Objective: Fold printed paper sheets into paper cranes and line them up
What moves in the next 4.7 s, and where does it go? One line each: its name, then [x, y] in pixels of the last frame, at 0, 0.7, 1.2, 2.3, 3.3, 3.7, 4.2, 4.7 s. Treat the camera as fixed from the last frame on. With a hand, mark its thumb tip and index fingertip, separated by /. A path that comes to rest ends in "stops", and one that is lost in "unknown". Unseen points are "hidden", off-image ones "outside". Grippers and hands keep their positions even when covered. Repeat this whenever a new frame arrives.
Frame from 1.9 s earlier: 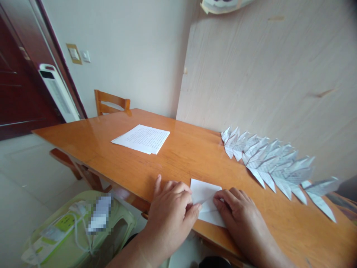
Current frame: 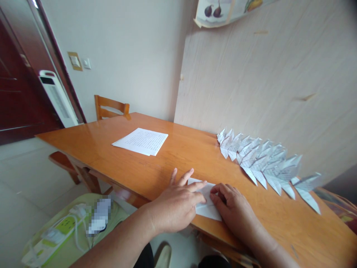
partly folded white paper sheet: [206, 199] [208, 202] [209, 202] [208, 202] [213, 183] [213, 186] [208, 187] [207, 186]
left hand: [191, 206]/[207, 207] [195, 206]/[206, 207] [195, 206]/[208, 204] [195, 206]/[207, 204] [219, 197]/[214, 186] [205, 186]/[213, 187] [205, 183]/[211, 182] [200, 180]/[210, 173]
right hand: [214, 195]/[213, 197] [214, 194]/[216, 198] [219, 195]/[217, 197] [223, 200]/[220, 195] [226, 195]/[216, 186] [228, 180]/[217, 174] [219, 192]/[210, 185] [214, 197]/[208, 187]

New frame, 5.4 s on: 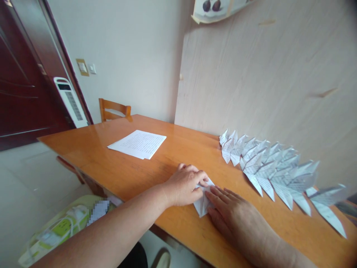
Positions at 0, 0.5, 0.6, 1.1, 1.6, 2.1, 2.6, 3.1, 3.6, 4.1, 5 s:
partly folded white paper sheet: [203, 198] [205, 196] [204, 196] [205, 196] [207, 196] stops
left hand: [199, 190]/[208, 186] [201, 191]/[208, 187] [201, 191]/[208, 187] [201, 195]/[209, 187] [206, 197]/[209, 186] [207, 199]/[209, 187] [207, 202]/[212, 190] [206, 200]/[212, 196] stops
right hand: [214, 210]/[202, 193] [214, 215]/[203, 200] [214, 216]/[203, 202] [214, 215]/[206, 212] [213, 218]/[207, 219] [210, 229]/[202, 224] [229, 199]/[220, 196] [225, 205]/[219, 204] [224, 212]/[216, 207] [221, 218]/[213, 215] [212, 232]/[202, 227]

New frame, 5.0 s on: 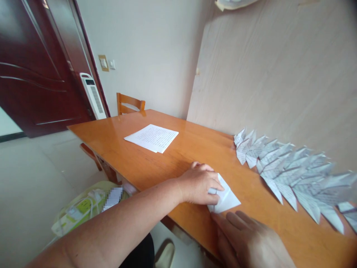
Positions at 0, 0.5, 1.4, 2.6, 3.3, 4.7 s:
left hand: [218, 200]/[224, 194] [218, 200]/[225, 194] [216, 199]/[224, 195] [216, 196]/[225, 194] [215, 198]/[226, 194] [217, 201]/[223, 182]
right hand: [224, 231]/[214, 224] [236, 189]/[239, 197] [232, 192]/[239, 200] [226, 202]/[232, 209] [221, 209]/[227, 218] [225, 194]/[220, 188]

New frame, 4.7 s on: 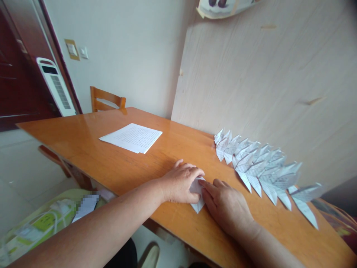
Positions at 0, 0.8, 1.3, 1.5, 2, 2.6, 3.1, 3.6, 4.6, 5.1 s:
left hand: [199, 197]/[204, 179] [191, 177]/[197, 178] [175, 194]/[189, 186] [176, 209]/[186, 192] [185, 202]/[189, 200] [194, 186]/[193, 192] [195, 183]/[194, 188] [194, 183]/[193, 188] [189, 187]/[189, 189] [190, 186]/[191, 190]
right hand: [206, 191]/[201, 186] [214, 191]/[204, 189] [214, 195]/[203, 193] [212, 195]/[203, 193] [213, 196]/[204, 197] [212, 199]/[203, 200] [216, 203]/[209, 205] [216, 211]/[217, 216] [218, 213]/[221, 220] [217, 210]/[221, 217]

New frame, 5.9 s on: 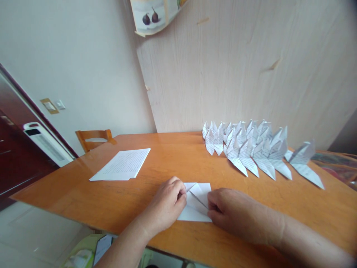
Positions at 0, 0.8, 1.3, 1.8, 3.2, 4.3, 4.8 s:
left hand: [184, 194]/[185, 198] [184, 197]/[199, 193] [185, 197]/[197, 193] [184, 197]/[198, 193] [184, 196]/[198, 193] [187, 208]/[200, 195] [196, 209]/[202, 202]
right hand: [216, 212]/[220, 218] [216, 212]/[220, 219] [210, 204]/[218, 211] [213, 208]/[217, 212] [200, 229]/[200, 219] [200, 230]/[197, 218] [217, 198]/[215, 200]

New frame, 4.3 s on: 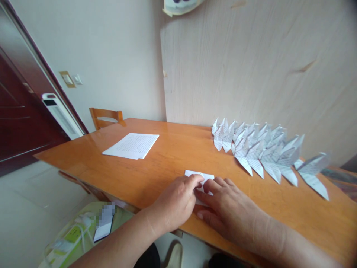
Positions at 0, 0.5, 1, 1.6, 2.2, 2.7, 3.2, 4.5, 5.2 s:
left hand: [190, 191]/[204, 182] [198, 194]/[205, 189] [201, 195]/[202, 199] [208, 195]/[201, 196] [207, 196]/[202, 195] [207, 197]/[201, 195] [208, 199]/[201, 195] [208, 199]/[202, 195] [199, 193]/[202, 193]
right hand: [200, 211]/[197, 201] [219, 188]/[217, 190] [216, 199]/[219, 193] [216, 200]/[220, 193] [217, 201]/[221, 194] [219, 203]/[221, 194] [220, 204]/[222, 195] [216, 204]/[222, 196] [220, 205]/[222, 198]

